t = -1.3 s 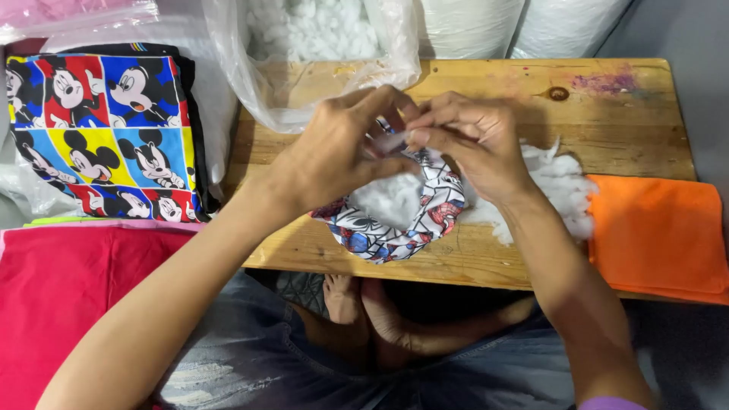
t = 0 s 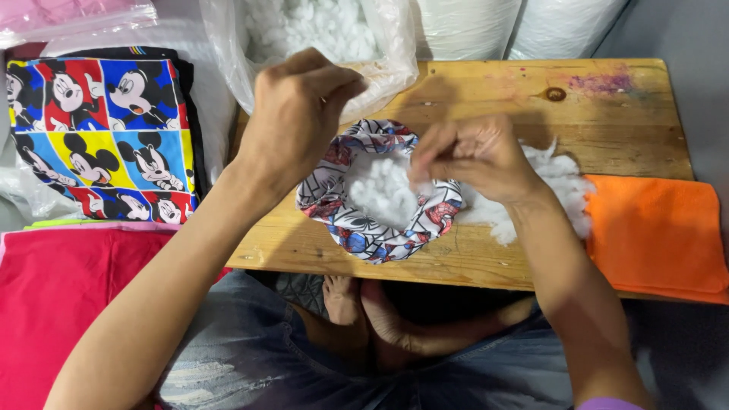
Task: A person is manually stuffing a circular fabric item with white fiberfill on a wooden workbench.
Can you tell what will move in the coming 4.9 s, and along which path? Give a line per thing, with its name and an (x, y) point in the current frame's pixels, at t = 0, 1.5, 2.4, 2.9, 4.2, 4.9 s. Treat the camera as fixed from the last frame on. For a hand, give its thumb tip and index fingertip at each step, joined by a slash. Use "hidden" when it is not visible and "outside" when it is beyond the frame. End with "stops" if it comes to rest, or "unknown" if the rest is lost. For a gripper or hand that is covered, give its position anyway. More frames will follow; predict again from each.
small tuft of white fiberfill: hidden (524, 156) (469, 122) (461, 111) (454, 119) (427, 137)
left hand: (361, 84)/(362, 77) (386, 146)/(395, 146) (444, 119)/(458, 94) (410, 113)/(414, 113) (383, 188)/(389, 190) (408, 164)/(407, 132)
right hand: (425, 172)/(423, 166) (521, 166)/(516, 152) (483, 120)/(493, 100) (440, 124)/(456, 120) (473, 119)/(470, 100) (435, 134)/(442, 118)

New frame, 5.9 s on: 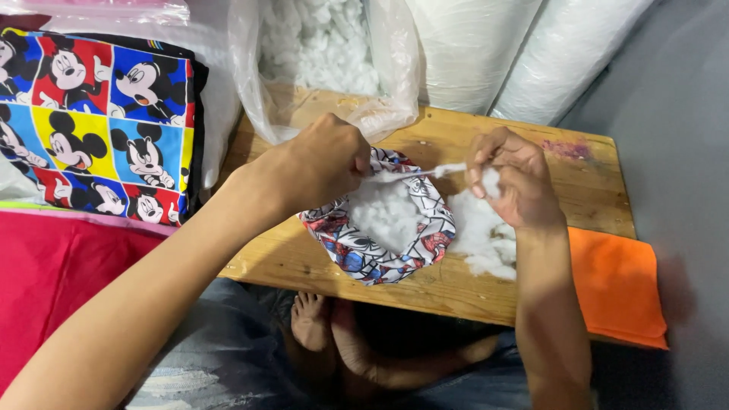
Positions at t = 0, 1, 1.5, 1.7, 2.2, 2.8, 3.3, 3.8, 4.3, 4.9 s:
small tuft of white fiberfill: (483, 179) (522, 188) (455, 157) (439, 155) (452, 156) (452, 157) (438, 152) (438, 151) (432, 149) (430, 155)
left hand: (357, 176)/(363, 178) (443, 192)/(442, 153) (442, 169)/(454, 161) (449, 180)/(445, 148) (433, 158)/(440, 149) (450, 168)/(442, 155) (440, 163)/(442, 141) (444, 171)/(452, 132) (420, 152)/(440, 135) (426, 158)/(431, 149)
right hand: (487, 177)/(479, 158) (517, 170)/(519, 162) (459, 165)/(470, 146) (444, 153)/(458, 149) (440, 166)/(447, 125) (443, 159)/(449, 151) (432, 160)/(440, 137) (444, 155)/(458, 147) (442, 155)/(451, 144) (440, 159)/(447, 150)

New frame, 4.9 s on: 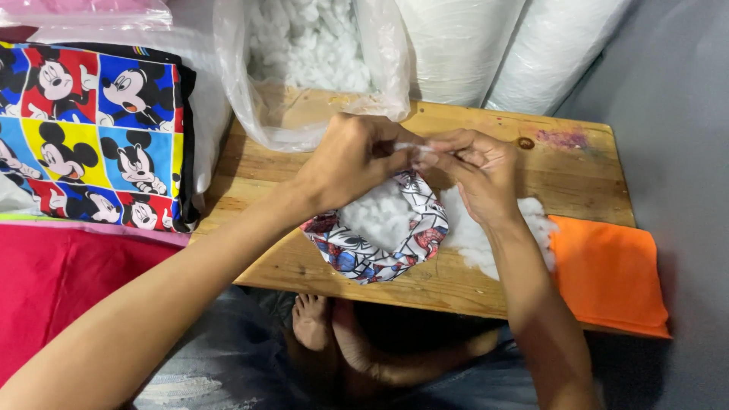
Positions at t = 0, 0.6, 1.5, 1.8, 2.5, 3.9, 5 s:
small tuft of white fiberfill: (417, 151) (418, 150) (414, 151) (425, 165) (385, 180) hidden hidden
large clump of white fiberfill: (468, 228) (468, 228) (468, 228) (468, 228) (468, 228) (494, 216) (528, 175)
left hand: (413, 155)/(418, 146) (424, 154)/(427, 138) (399, 135)/(405, 144) (346, 98)/(362, 101) (355, 191)/(369, 181) (378, 182)/(390, 159) (436, 165)/(448, 133)
right hand: (429, 155)/(436, 146) (424, 159)/(435, 151) (426, 161)/(427, 153) (439, 169)/(443, 168) (392, 187)/(389, 184) (471, 206)/(469, 198) (519, 149)/(523, 142)

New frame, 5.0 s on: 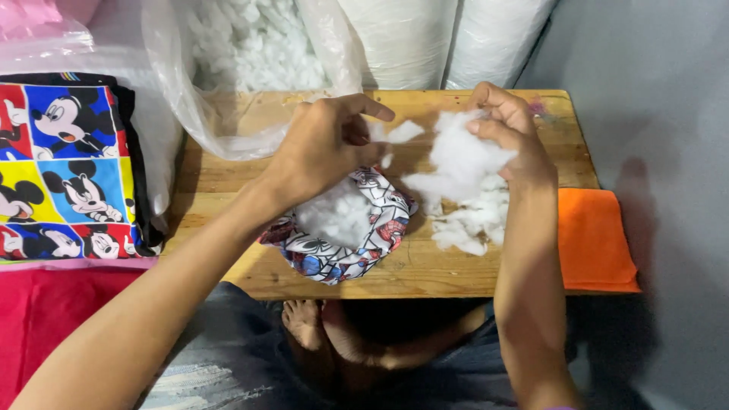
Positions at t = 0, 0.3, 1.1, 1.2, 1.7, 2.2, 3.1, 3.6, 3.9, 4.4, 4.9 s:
large clump of white fiberfill: (461, 157) (481, 161) (471, 164) (470, 165) (471, 166) (464, 164) (440, 145) (423, 187) (388, 183) (436, 214) (449, 180)
left hand: (383, 156)/(391, 121) (321, 198)/(321, 189) (318, 194)/(309, 196) (339, 192)/(362, 192) (321, 185)/(322, 179) (299, 185)/(320, 187) (340, 170)/(347, 153) (335, 151)/(345, 140) (339, 154)/(338, 134) (308, 104)/(312, 110) (292, 206)/(307, 217)
right hand: (467, 129)/(471, 120) (485, 130)/(484, 122) (479, 135)/(478, 126) (478, 137)/(478, 126) (477, 135)/(476, 126) (470, 135)/(474, 127) (453, 106)/(438, 113) (384, 179)/(391, 140) (344, 165)/(350, 148) (394, 224)/(386, 220) (416, 168)/(410, 155)

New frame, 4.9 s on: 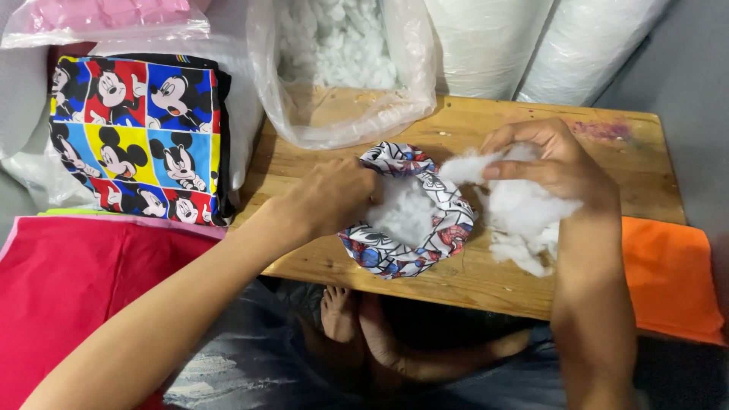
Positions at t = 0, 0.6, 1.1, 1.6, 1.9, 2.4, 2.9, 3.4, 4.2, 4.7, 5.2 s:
large clump of white fiberfill: (522, 194) (485, 202) (471, 189) (500, 201) (491, 199) (483, 195) (494, 187) (508, 180) (503, 182) (489, 177) (479, 163)
left hand: (357, 200)/(368, 212) (426, 168)/(441, 154) (419, 149)/(424, 150) (368, 166)/(383, 162) (394, 230)/(406, 199) (398, 215)/(407, 206) (404, 157)/(409, 146) (366, 172)/(366, 181) (357, 173)/(359, 172) (369, 147)/(372, 133) (463, 170)/(449, 159)
right hand: (487, 178)/(483, 164) (451, 181)/(449, 172) (434, 161)/(440, 155) (461, 180)/(462, 175) (453, 175)/(457, 153) (441, 179)/(452, 163) (454, 149)/(466, 133) (479, 134)/(488, 126) (471, 142)/(481, 135) (490, 113)/(479, 119) (490, 144)/(484, 107)

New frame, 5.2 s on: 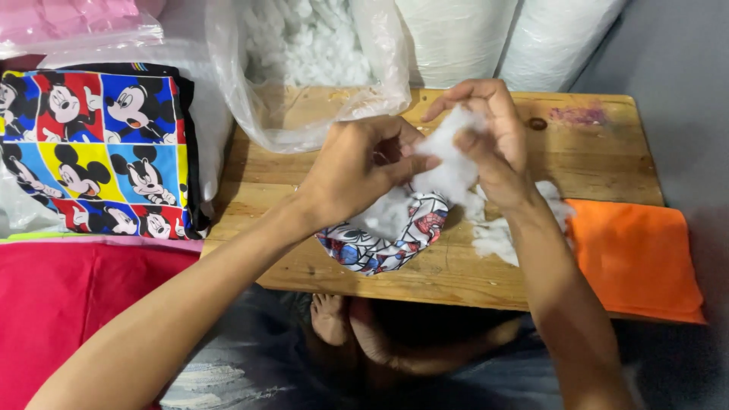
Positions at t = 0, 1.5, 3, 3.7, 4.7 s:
large clump of white fiberfill: (451, 157) (445, 143) (458, 170) (485, 187) (451, 157)
left hand: (435, 166)/(421, 155) (420, 159)/(433, 96) (390, 136)/(397, 127) (357, 189)/(362, 183) (421, 166)/(415, 115)
right hand: (459, 137)/(453, 98) (433, 136)/(447, 116) (422, 168)/(428, 155) (447, 196)/(444, 184) (435, 138)/(448, 120)

